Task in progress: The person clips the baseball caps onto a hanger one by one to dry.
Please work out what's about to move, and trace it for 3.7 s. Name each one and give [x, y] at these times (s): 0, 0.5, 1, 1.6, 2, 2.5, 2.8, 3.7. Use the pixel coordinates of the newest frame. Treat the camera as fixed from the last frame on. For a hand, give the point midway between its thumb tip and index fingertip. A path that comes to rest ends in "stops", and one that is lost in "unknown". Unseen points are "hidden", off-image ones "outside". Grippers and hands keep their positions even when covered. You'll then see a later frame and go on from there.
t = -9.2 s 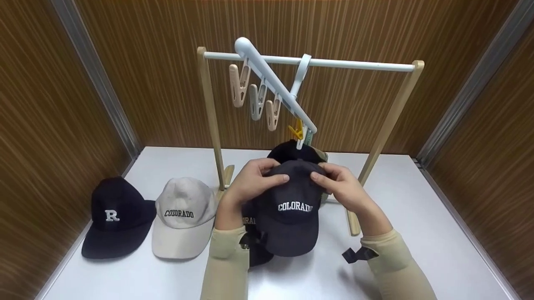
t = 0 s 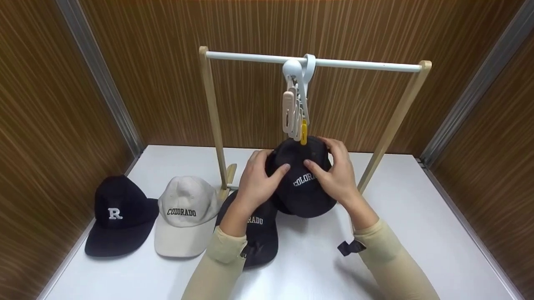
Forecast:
left hand: [286, 157] [282, 164] [277, 170] [262, 176] [255, 179] [253, 181] stops
right hand: [316, 148] [322, 153] [323, 162] [322, 170] [321, 176] [317, 188] [311, 195] [289, 203]

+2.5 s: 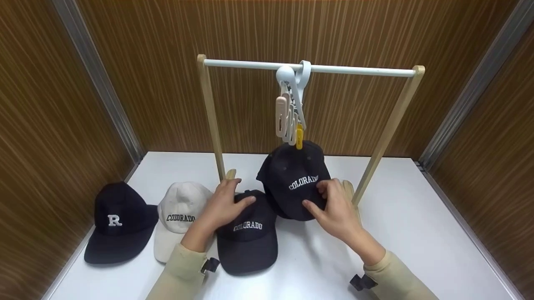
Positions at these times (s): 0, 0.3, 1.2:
right hand: [316, 192] [310, 199] [288, 207]

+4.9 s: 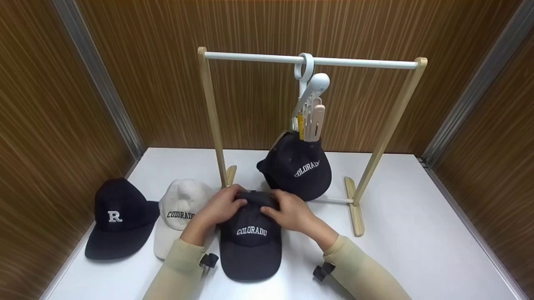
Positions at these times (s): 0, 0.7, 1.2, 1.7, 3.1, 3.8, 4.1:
dark Colorado baseball cap: [251, 236] [252, 235] [255, 234] [258, 229] [270, 210] [278, 201] [280, 196]
left hand: [251, 195] [253, 192] [254, 193] [256, 190] [266, 174] [274, 163] [277, 158]
right hand: [269, 198] [272, 201] [274, 200] [276, 195] [289, 181] [297, 169] [301, 163]

